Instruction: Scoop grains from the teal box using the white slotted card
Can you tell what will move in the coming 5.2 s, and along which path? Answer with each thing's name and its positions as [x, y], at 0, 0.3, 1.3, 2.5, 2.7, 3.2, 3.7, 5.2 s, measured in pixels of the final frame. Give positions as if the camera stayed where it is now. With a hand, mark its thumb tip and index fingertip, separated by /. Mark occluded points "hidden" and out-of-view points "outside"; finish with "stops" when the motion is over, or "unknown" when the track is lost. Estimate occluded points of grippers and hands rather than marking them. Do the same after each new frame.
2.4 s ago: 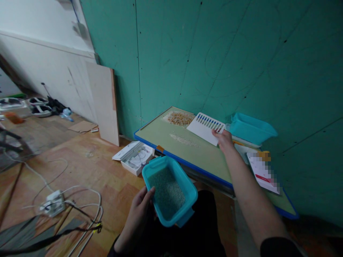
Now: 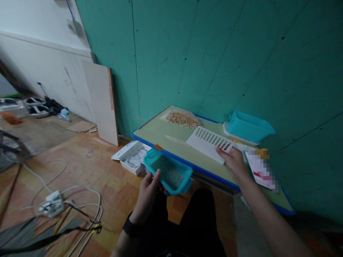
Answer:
teal plastic box with grains: [168, 172] [168, 171] [168, 171] [161, 170] [161, 170] [155, 165] [155, 165] [158, 168]
white slotted card: [209, 144] [194, 139] [208, 150] [189, 147] [186, 148] [181, 137] [180, 138] [203, 139]
left hand: [161, 171]/[161, 175] [160, 170]/[160, 177] [162, 169]/[161, 175] [152, 167]/[153, 173] [152, 168]/[152, 174] [147, 163]/[147, 169] [146, 164]/[147, 170] [151, 166]/[151, 173]
right hand: [216, 148]/[216, 146] [199, 142]/[200, 142] [215, 153]/[215, 152] [195, 148]/[196, 147] [194, 149]/[196, 147] [184, 139]/[188, 139] [184, 140]/[188, 138] [208, 143]/[211, 142]

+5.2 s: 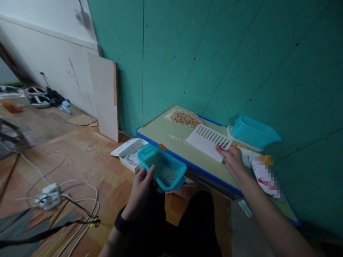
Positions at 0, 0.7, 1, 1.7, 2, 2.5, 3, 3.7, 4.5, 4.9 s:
teal plastic box with grains: [162, 168] [166, 168] [166, 169] [167, 169] [163, 168] [160, 166] [156, 166] [156, 164] [159, 164] [160, 164]
white slotted card: [209, 142] [185, 135] [191, 138] [197, 152] [203, 146] [189, 147] [184, 133] [175, 137] [181, 142] [214, 134]
left hand: [156, 166]/[155, 173] [158, 166]/[157, 173] [160, 167]/[159, 172] [160, 167]/[159, 173] [154, 166]/[154, 170] [151, 165]/[150, 172] [148, 164]/[147, 170] [148, 161]/[147, 168] [151, 163]/[150, 169] [153, 163]/[152, 169]
right hand: [215, 146]/[217, 145] [190, 138]/[192, 140] [199, 142]/[200, 142] [204, 154]/[205, 153] [208, 149]/[211, 149] [195, 149]/[197, 148] [189, 135]/[192, 136] [180, 139]/[184, 139] [187, 144]/[190, 144] [217, 138]/[220, 137]

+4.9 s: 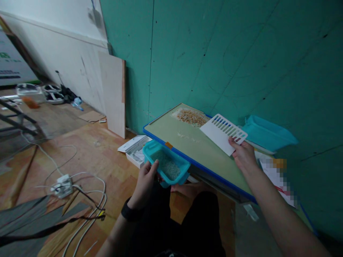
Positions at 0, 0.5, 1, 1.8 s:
white slotted card: [223, 133] [196, 129] [190, 133] [198, 149]
right hand: [226, 138]/[229, 138] [201, 131]/[204, 130] [199, 136]/[201, 135] [206, 152]/[207, 151]

